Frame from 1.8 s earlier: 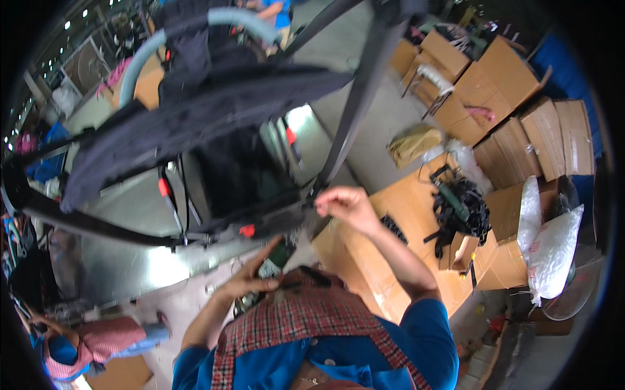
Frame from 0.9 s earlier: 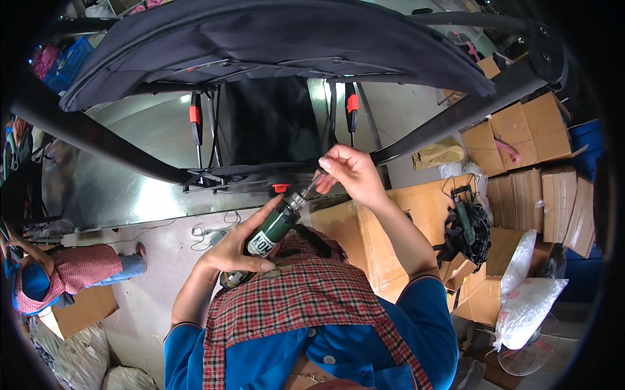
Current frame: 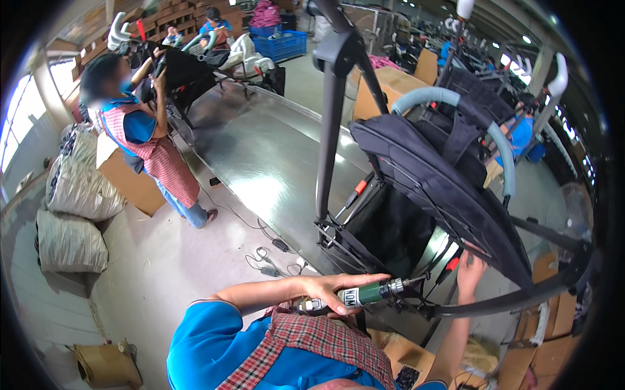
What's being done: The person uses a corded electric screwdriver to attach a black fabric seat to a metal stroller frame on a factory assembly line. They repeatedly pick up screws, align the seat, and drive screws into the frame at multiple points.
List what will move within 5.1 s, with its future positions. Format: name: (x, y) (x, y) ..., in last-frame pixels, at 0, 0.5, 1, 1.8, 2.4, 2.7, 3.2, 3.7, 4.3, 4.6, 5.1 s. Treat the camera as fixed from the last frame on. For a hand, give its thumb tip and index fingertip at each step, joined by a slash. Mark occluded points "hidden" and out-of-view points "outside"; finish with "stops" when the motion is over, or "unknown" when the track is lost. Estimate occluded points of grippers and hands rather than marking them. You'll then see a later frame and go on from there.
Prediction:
green corded electric screwdriver: (359, 295) (362, 301) (360, 294) (408, 290) (414, 285) (415, 285) (414, 286) (417, 286) (422, 281) (322, 277) (315, 215)
stroller frame with black fabric seat: (430, 195) (427, 195) (429, 213) (432, 217) (430, 217) (435, 220) (422, 211) (428, 213) (423, 204) (429, 197) (433, 206)
screw with black plastic cap: (427, 277) (427, 279) (418, 272) (453, 262) (453, 256) hidden hidden hidden hidden hidden hidden
left hand: (346, 316)/(388, 275) (350, 320)/(389, 278) (345, 315)/(380, 273) (408, 315)/(419, 266) (419, 307)/(422, 260) (416, 305)/(422, 262) (416, 306)/(420, 262) (418, 304)/(424, 266) (422, 298)/(427, 254) (296, 275)/(345, 251) (339, 196)/(339, 193)
right hand: (467, 250)/(467, 243) (470, 257)/(471, 250) (459, 259)/(462, 253) (444, 247)/(450, 241) (445, 247)/(450, 242) (444, 260)/(454, 245) (442, 255)/(446, 249) (450, 253)/(451, 249) (451, 259)/(454, 253) (441, 271)/(439, 276) (457, 265)/(453, 263)

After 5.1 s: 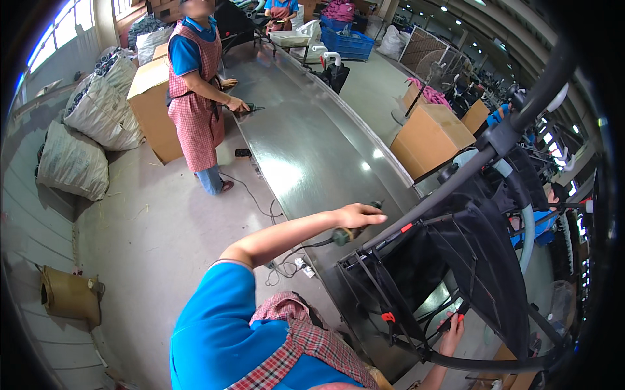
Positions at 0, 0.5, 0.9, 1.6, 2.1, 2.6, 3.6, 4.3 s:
green corded electric screwdriver: (353, 227) (381, 235) (370, 229) (313, 276) (274, 303) (269, 263) (323, 241) (320, 209)
stroller frame with black fabric seat: (464, 258) (470, 267) (462, 264) (412, 285) stops
screw with black plastic cap: hidden hidden hidden hidden hidden outside (416, 246) (402, 196)
left hand: (386, 219)/(381, 214) (417, 232)/(404, 236) (418, 228)/(399, 234) (313, 220)/(316, 225) (300, 313)/(293, 310) (281, 263)/(287, 246) (287, 254)/(363, 229) (267, 197)/(356, 201)
right hand: (457, 315)/(453, 312) (463, 323)/(455, 320) (462, 313)/(454, 311) (422, 379)/(422, 376) outside outside (411, 251)/(424, 242) (383, 283)/(411, 275)

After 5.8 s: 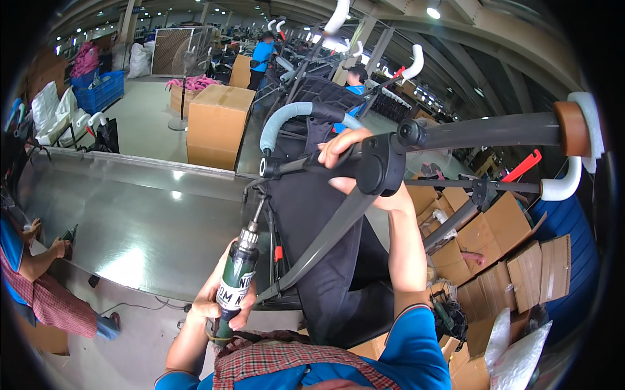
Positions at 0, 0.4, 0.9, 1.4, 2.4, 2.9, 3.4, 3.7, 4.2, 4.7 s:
green corded electric screwdriver: (235, 278) (273, 267) (300, 259) (313, 261) (335, 334) (350, 336) (345, 346) (354, 339) (369, 339) (357, 335)
stroller frame with black fabric seat: (327, 229) (342, 233) (347, 237) (348, 235) (351, 253) stops
screw with black plastic cap: (265, 196) (318, 172) (348, 167) (357, 164) hidden hidden hidden hidden hidden hidden
screw with black plastic cap: hidden hidden hidden hidden hidden hidden hidden (431, 289) (413, 270) (405, 266)
left hand: (216, 313)/(239, 240) (281, 306)/(271, 217) (315, 304)/(297, 210) (322, 301)/(315, 213) (325, 369)/(337, 297) (356, 362)/(359, 302) (354, 370)/(355, 307) (350, 373)/(356, 304) (370, 373)/(372, 300) (362, 371)/(355, 296)
right hand: (330, 177)/(335, 148) (342, 161)/(348, 150) (357, 167)/(349, 146) (356, 175)/(353, 147) (397, 317)/(398, 314) (391, 306)/(391, 306) (392, 324)/(392, 321) (428, 293)/(430, 292) (411, 275)/(417, 263) (405, 272)/(411, 262)

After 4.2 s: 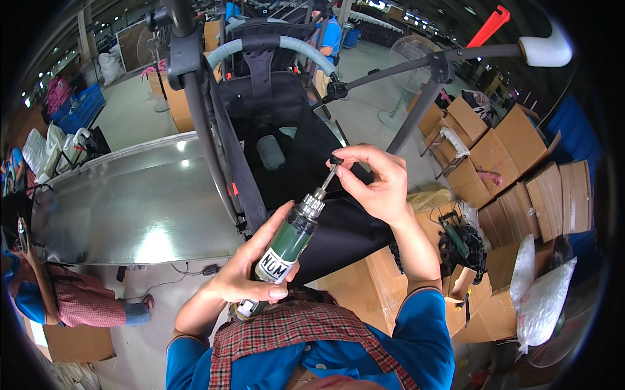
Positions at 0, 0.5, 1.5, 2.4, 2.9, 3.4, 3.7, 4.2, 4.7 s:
green corded electric screwdriver: (283, 252) (268, 247) (257, 253) (206, 274) (204, 277) (196, 291) (194, 273) (187, 269) (180, 277)
stroller frame with black fabric seat: (288, 166) (288, 166) (288, 166) (294, 178) (279, 173) (285, 174) (284, 169) (277, 170) (267, 180)
screw with black plastic cap: (336, 161) (317, 156) (302, 164) (230, 202) (204, 227) (183, 247) (176, 237) (154, 241) (130, 257)
left hand: (285, 296)/(289, 204) (269, 292)/(270, 203) (254, 298)/(259, 211) (184, 327)/(219, 234) (167, 323)/(218, 272) (172, 341)/(220, 297) (169, 327)/(199, 238) (170, 317)/(191, 235) (169, 325)/(188, 234)
right hand: (339, 169)/(337, 150) (323, 164)/(320, 149) (307, 169)/(305, 156) (288, 164)/(287, 159) (317, 205)/(318, 199) (391, 121)/(391, 119) (413, 132)/(414, 130) (397, 123)/(400, 120) (350, 136)/(353, 134)

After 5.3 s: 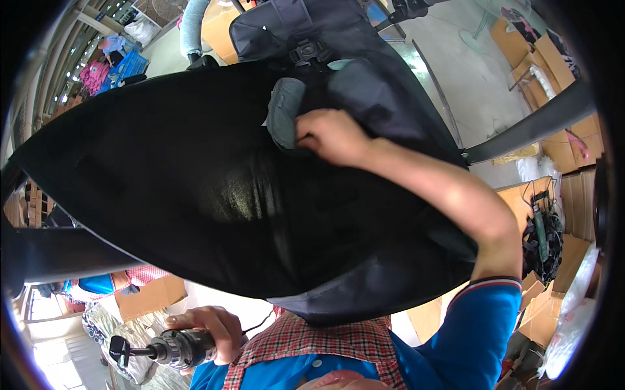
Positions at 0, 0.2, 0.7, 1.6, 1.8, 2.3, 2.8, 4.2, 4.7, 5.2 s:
green corded electric screwdriver: (183, 349) (184, 343) (181, 349) (215, 345) (233, 341) (182, 294) (186, 240) (193, 227) (190, 236) (189, 239)
stroller frame with black fabric seat: (298, 171) (298, 170) (309, 170) (343, 171) (343, 171) (296, 169) (301, 148) stops
screw with black plastic cap: (119, 350) (118, 346) (117, 348) (163, 304) (243, 264) (109, 195) (126, 127) (133, 104) (122, 115) (118, 117)
left hand: (189, 371)/(171, 324) (184, 362)/(172, 316) (186, 367)/(167, 323) (214, 372)/(235, 341) (209, 374)/(243, 335) (197, 336)/(156, 227) (202, 281)/(169, 174) (216, 266)/(172, 163) (212, 274)/(165, 168) (205, 275)/(166, 169)
right hand: (306, 146)/(305, 142) (293, 165)/(289, 159) (340, 84)/(347, 84) (479, 266)/(481, 268) (498, 261)/(503, 261) (161, 113)/(139, 46) (163, 78)/(141, 64) (167, 79)/(141, 62) (163, 78)/(139, 66) (168, 72)/(141, 65)

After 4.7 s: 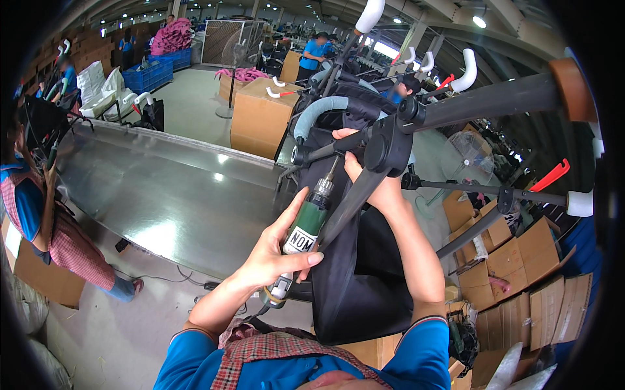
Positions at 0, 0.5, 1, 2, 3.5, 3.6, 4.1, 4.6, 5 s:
green corded electric screwdriver: (304, 234) (303, 235) (304, 234) (307, 226) (308, 220) (311, 222) (306, 220) (311, 221) (312, 220)
left hand: (319, 259)/(305, 189) (318, 256)/(305, 190) (302, 241)/(319, 198) (313, 242)/(316, 187) (310, 233)/(320, 185) (314, 234)/(320, 182) (303, 226)/(323, 190) (318, 235)/(321, 180) (318, 230)/(323, 181)

